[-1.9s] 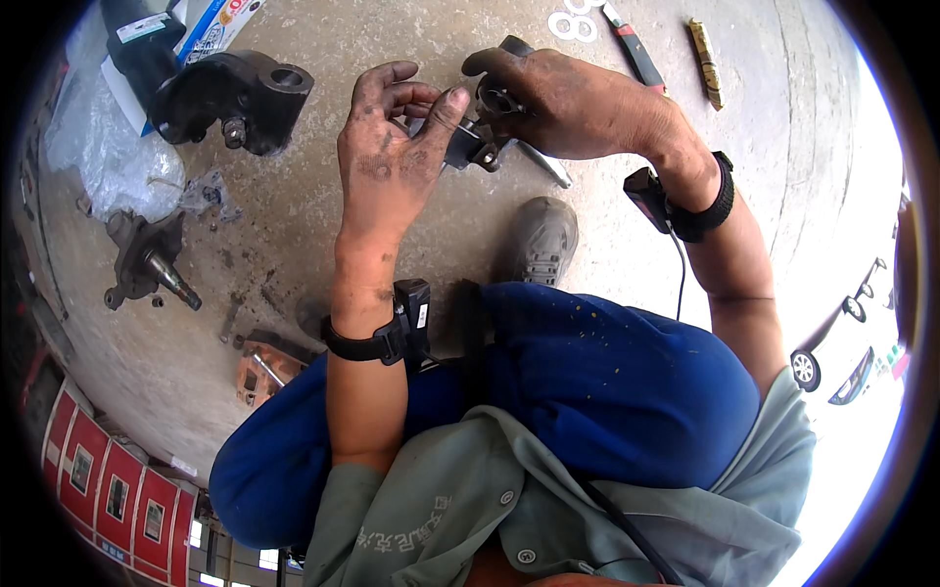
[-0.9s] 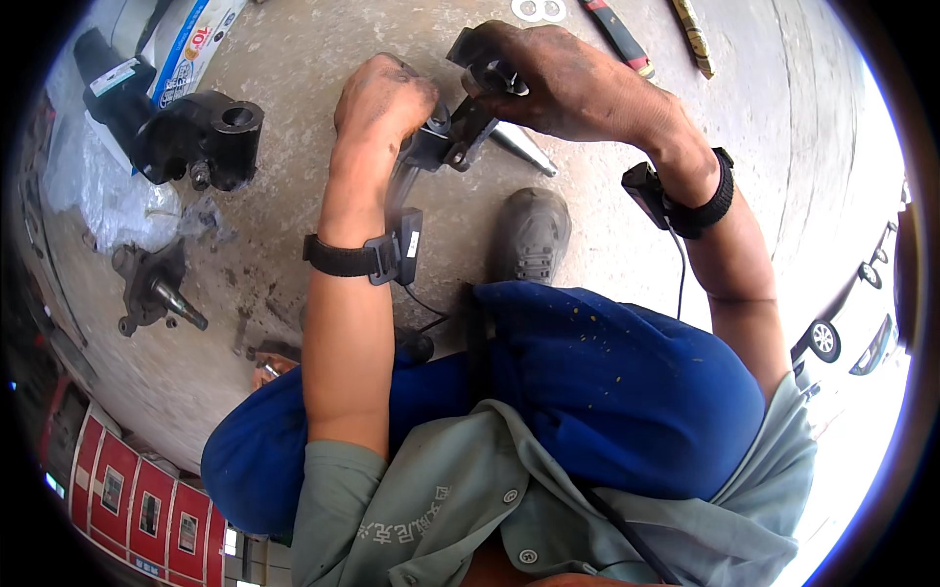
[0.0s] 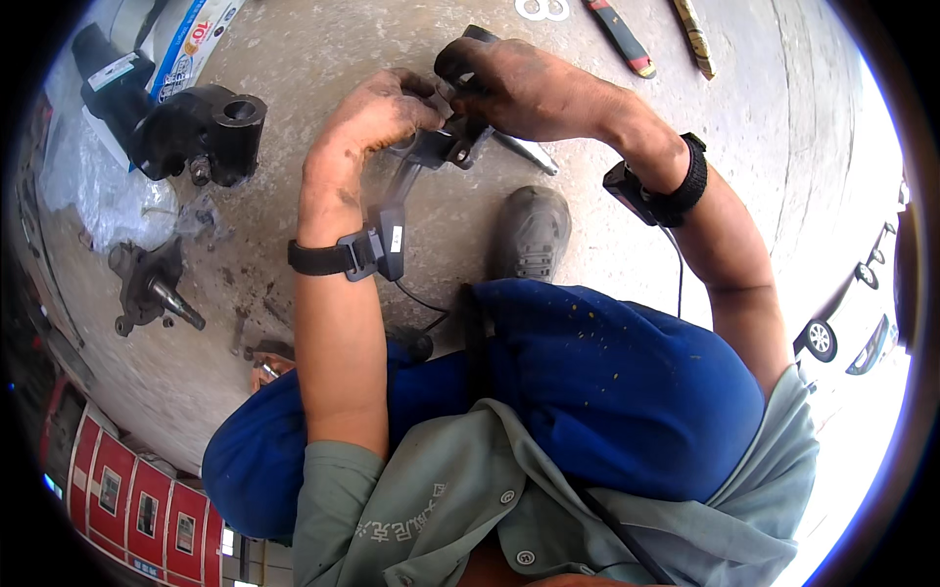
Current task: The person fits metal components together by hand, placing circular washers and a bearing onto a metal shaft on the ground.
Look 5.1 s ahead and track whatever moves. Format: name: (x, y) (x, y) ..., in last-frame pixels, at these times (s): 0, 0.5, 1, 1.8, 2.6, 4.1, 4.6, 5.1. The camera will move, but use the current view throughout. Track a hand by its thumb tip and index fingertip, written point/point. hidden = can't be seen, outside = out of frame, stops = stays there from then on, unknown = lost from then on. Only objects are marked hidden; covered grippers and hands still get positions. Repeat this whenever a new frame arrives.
black steering knuckle with shiny spindle: (464, 135) (464, 135) (464, 135) (464, 135) (464, 135) (487, 132) (449, 125) (386, 137)
steel kingpin shaft: (399, 185) (399, 185) (416, 171) (420, 170) (422, 172) (418, 161) (383, 142) (327, 165)
round bearing with red grease fitting: (467, 85) (438, 103) (443, 108) hidden hidden (440, 135) (408, 117) (356, 127)
left hand: (436, 115)/(433, 89) (367, 145)/(357, 121) (433, 179)/(411, 167) (450, 168)/(434, 164) (449, 168)/(426, 173) (431, 172)/(423, 163) (422, 142)/(408, 119) (354, 166)/(350, 161)
right hand: (461, 94)/(458, 76) (441, 111)/(432, 96) (452, 118)/(437, 105) (447, 129)/(433, 110) (445, 131)/(423, 108) (493, 165)/(491, 149) (463, 182)/(462, 157) (391, 199)/(392, 180)

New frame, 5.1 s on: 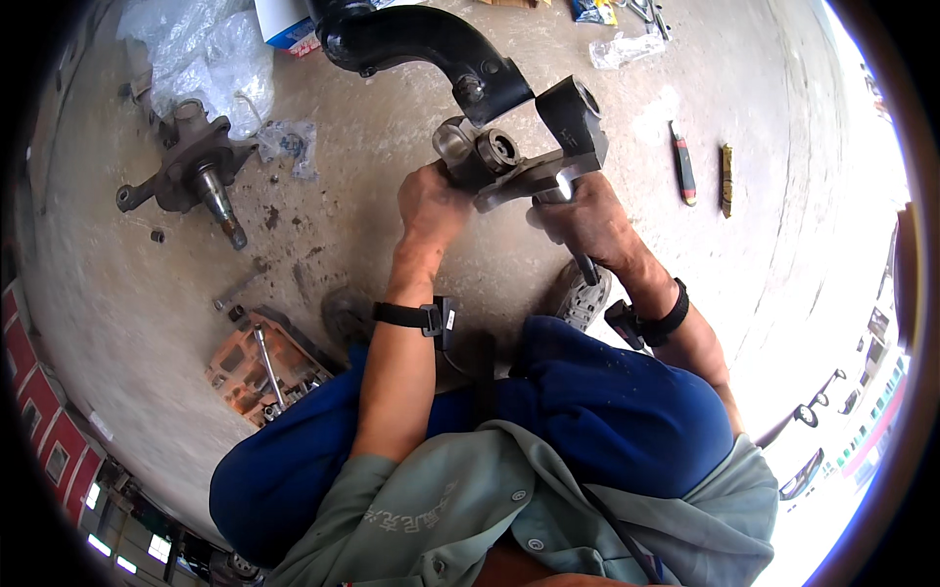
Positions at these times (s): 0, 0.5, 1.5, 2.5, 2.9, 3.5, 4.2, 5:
black steering knuckle with shiny spindle: (540, 167) (536, 168) (529, 169) (527, 163) (520, 163) stops
steel kingpin shaft: (470, 163) (434, 168) (415, 172) (423, 175) (415, 173) stops
round bearing with red grease fitting: (498, 148) (494, 146) (479, 148) (477, 144) (471, 143) (475, 144) (467, 142) (468, 142)
left hand: (482, 177)/(473, 172) (443, 189)/(443, 180) (431, 193)/(421, 188) (434, 187)/(421, 181) (424, 187)/(412, 181) (420, 190)/(414, 178) (416, 185)/(407, 168) (423, 185)/(417, 166)
right hand: (537, 214)/(537, 200) (524, 215)/(531, 217) (517, 214)/(524, 214) (518, 207)/(525, 213) (508, 208)/(512, 213) (512, 209)/(512, 218) (503, 212)/(512, 217) (507, 208)/(511, 210)

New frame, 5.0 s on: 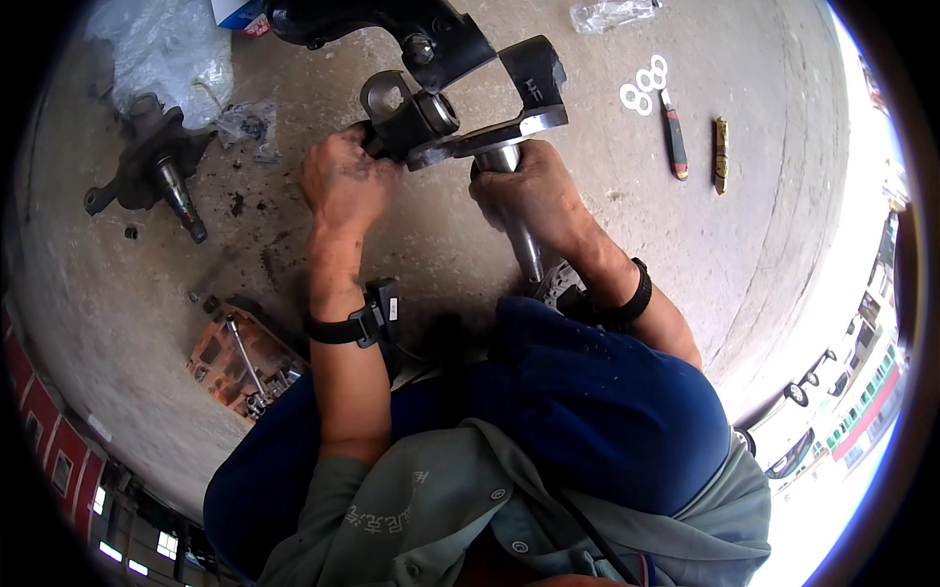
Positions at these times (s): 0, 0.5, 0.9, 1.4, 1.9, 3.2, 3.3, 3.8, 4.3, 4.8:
black steering knuckle with shiny spindle: (491, 135) (499, 138) (494, 135) (488, 133) (492, 135) (497, 133) (491, 137) (493, 136) (531, 143) (561, 167)
steel kingpin shaft: (373, 145) (383, 146) (379, 140) (373, 139) (379, 141) (376, 146) (372, 146) (371, 138) (427, 150) (482, 176)
round bearing with red grease fitting: (436, 113) (449, 113) (443, 109) (438, 108) (445, 109) (442, 110) (436, 110) (439, 106) (483, 120) (524, 152)
left hand: (388, 161)/(381, 141) (395, 163)/(388, 145) (392, 154)/(389, 128) (381, 151)/(384, 131) (381, 154)/(389, 137) (394, 157)/(390, 143) (388, 155)/(383, 140) (376, 155)/(369, 132) (443, 162)/(431, 149) (485, 180)/(483, 167)
right hand: (477, 184)/(482, 185) (483, 182)/(487, 184) (478, 181)/(484, 190) (472, 182)/(481, 187) (479, 181)/(490, 183) (485, 175)/(499, 179) (476, 177)/(489, 183) (472, 180)/(481, 185) (526, 183)/(520, 163) (551, 194)/(549, 168)

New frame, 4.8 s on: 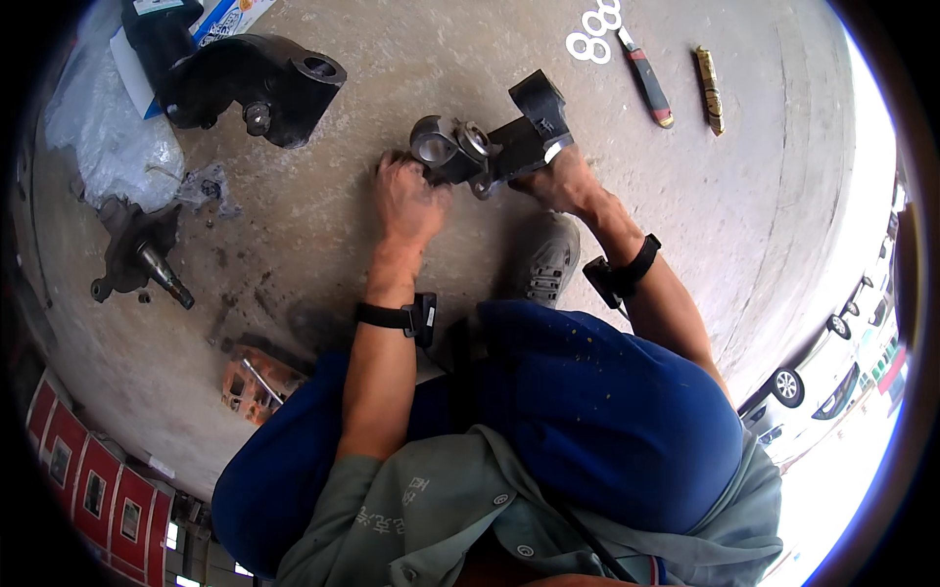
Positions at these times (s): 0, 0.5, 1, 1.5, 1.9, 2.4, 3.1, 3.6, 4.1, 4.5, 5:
round bearing with red grease fitting: (473, 139) (473, 142) (471, 138) (495, 109) (519, 74) (545, 75) (550, 90) (565, 91) (651, 68) (658, 86) (649, 95)
thin metal washer: hidden hidden hidden hidden hidden hidden hidden hidden (556, 19) outside outside
left hand: (437, 180)/(433, 167) (441, 181)/(439, 162) (444, 177)/(437, 155) (445, 178)/(436, 159) (452, 181)/(438, 154) (455, 169)/(443, 144) (546, 124)/(555, 76) (568, 120)/(575, 67) (537, 19)/outside (556, 12)/outside (560, 50)/(565, 31)
right hand: (511, 177)/(504, 149) (533, 107)/(529, 46) (489, 161)/(483, 126) (509, 115)/(496, 91) (529, 110)/(499, 36) (558, 119)/(534, 32) (562, 125)/(552, 66) (581, 123)/(579, 74) (669, 82)/(657, 63) (682, 93)/(662, 79) (678, 100)/(659, 91)

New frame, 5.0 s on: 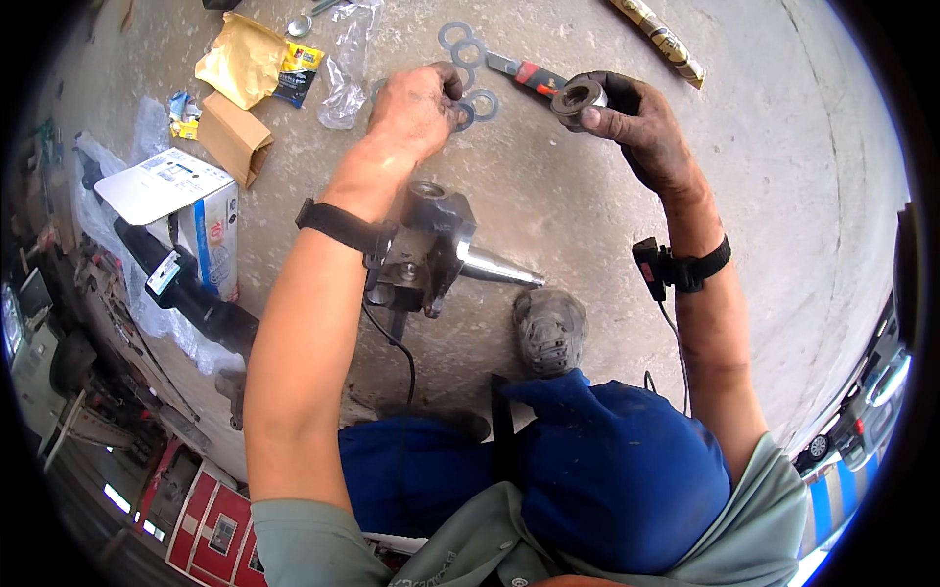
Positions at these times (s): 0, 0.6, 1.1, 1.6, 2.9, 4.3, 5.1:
round bearing with red grease fitting: (577, 101) (576, 108) (577, 111) (563, 117) (357, 302) (339, 335) (320, 324)
thin metal washer: (460, 114) hidden hidden (465, 73) hidden hidden (257, 385)
left hand: (458, 117)/(452, 90) (452, 79)/(439, 50) (454, 85)/(436, 58) (461, 85)/(447, 23) (351, 349)/(306, 346) (358, 374)/(304, 357) (279, 356)/(232, 341)
right hand: (580, 119)/(573, 101) (574, 135)/(575, 99) (575, 139)/(577, 113) (560, 151)/(560, 99) (373, 356)/(334, 256) (359, 385)/(315, 285) (328, 335)/(307, 287)

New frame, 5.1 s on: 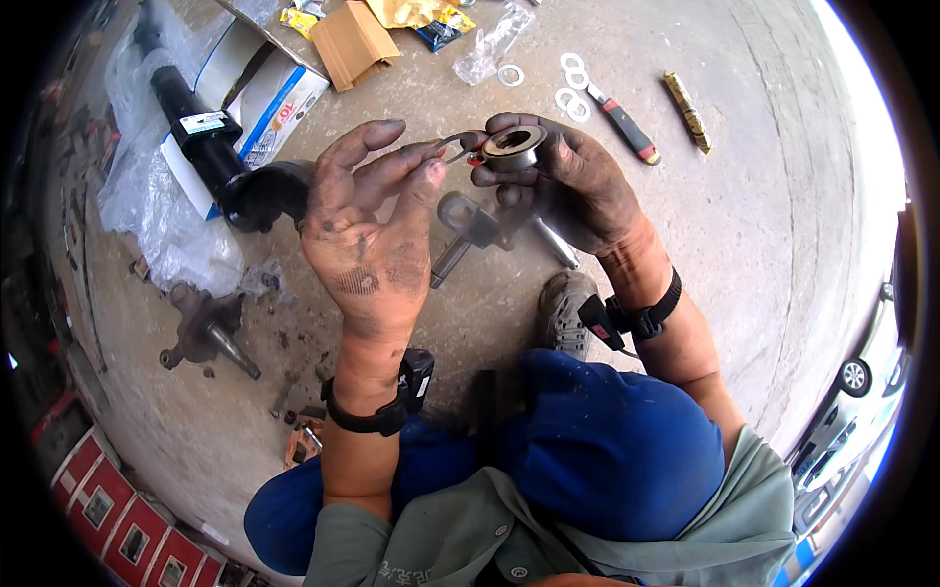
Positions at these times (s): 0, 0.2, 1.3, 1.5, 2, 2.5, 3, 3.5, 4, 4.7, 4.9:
steel kingpin shaft: (448, 263) (448, 263) (448, 263) (448, 263) (448, 263) (448, 263) (448, 263) (448, 263) (459, 249) stops
round bearing with red grease fitting: (513, 148) (507, 149) (519, 183) (522, 183) (535, 185) (537, 197) (528, 191) (496, 172) hidden hidden hidden
thin metal washer: (452, 148) (452, 141) (512, 182) (517, 183) (531, 185) (536, 197) (526, 192) (492, 173) hidden hidden hidden
left hand: (434, 169)/(390, 127) (437, 162)/(391, 122) (504, 217)/(494, 152) (514, 216)/(497, 157) (522, 225)/(521, 178) (526, 241)/(522, 190) (522, 238)/(516, 185) (433, 261)/(410, 223) (464, 268)/(440, 236) (469, 259)/(454, 251) (470, 256)/(454, 252)
right hand: (562, 134)/(496, 126) (557, 121)/(490, 139) (539, 171)/(485, 149) (544, 173)/(488, 146) (548, 189)/(496, 149) (581, 188)/(489, 170) (564, 175)/(492, 165) (509, 191)/(481, 151) (508, 203)/(479, 173) (507, 215)/(487, 191) (507, 214)/(485, 192)

